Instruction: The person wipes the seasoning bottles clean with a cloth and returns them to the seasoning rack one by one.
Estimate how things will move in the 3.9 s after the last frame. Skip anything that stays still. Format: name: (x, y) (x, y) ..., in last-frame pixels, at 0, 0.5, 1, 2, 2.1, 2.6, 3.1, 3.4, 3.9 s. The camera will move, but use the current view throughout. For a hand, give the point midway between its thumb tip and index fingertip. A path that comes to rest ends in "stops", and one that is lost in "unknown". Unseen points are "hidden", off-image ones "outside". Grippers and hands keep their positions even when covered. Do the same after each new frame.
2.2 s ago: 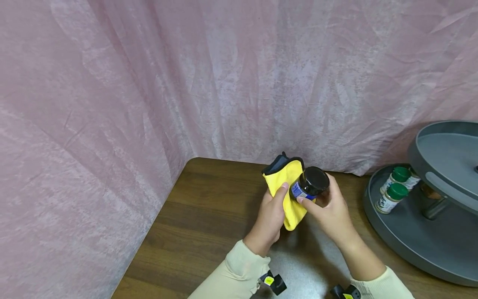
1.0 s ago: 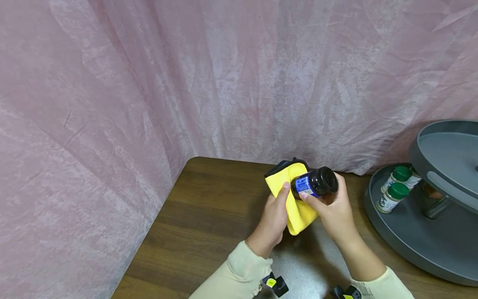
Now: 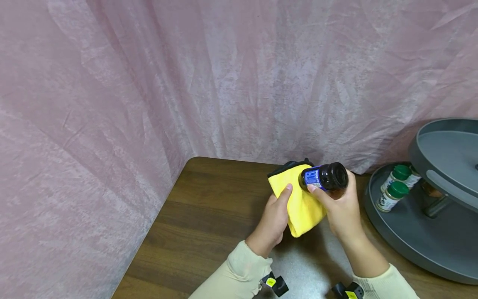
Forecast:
yellow cloth with dark trim: (297, 198) (284, 190) (286, 189) (290, 195) (288, 194) (288, 191) (289, 191) (289, 191) (285, 187)
dark jar with black lid and blue label: (323, 178) (309, 185) (318, 181) (312, 185) (311, 186) (316, 182) (319, 181) (320, 180) (330, 177)
left hand: (294, 185) (281, 179) (279, 178) (286, 183) (285, 182) (283, 180) (284, 180) (281, 178) (277, 176)
right hand: (318, 177) (304, 185) (311, 181) (306, 184) (305, 185) (309, 182) (312, 180) (313, 178) (323, 176)

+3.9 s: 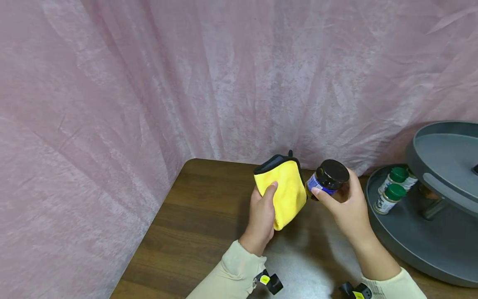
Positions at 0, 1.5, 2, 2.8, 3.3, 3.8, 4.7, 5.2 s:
yellow cloth with dark trim: (282, 189) (268, 191) (252, 193) (232, 195) (245, 209) (250, 217) (238, 216) (229, 213)
dark jar with black lid and blue label: (327, 179) (400, 209) (422, 217) (420, 228) (417, 229) (415, 229) (407, 225) (402, 221)
left hand: (275, 179) (263, 183) (247, 184) (225, 194) (245, 215) (245, 214) (226, 198) (215, 194)
right hand: (320, 178) (389, 205) (408, 210) (414, 223) (408, 225) (405, 226) (400, 221) (395, 214)

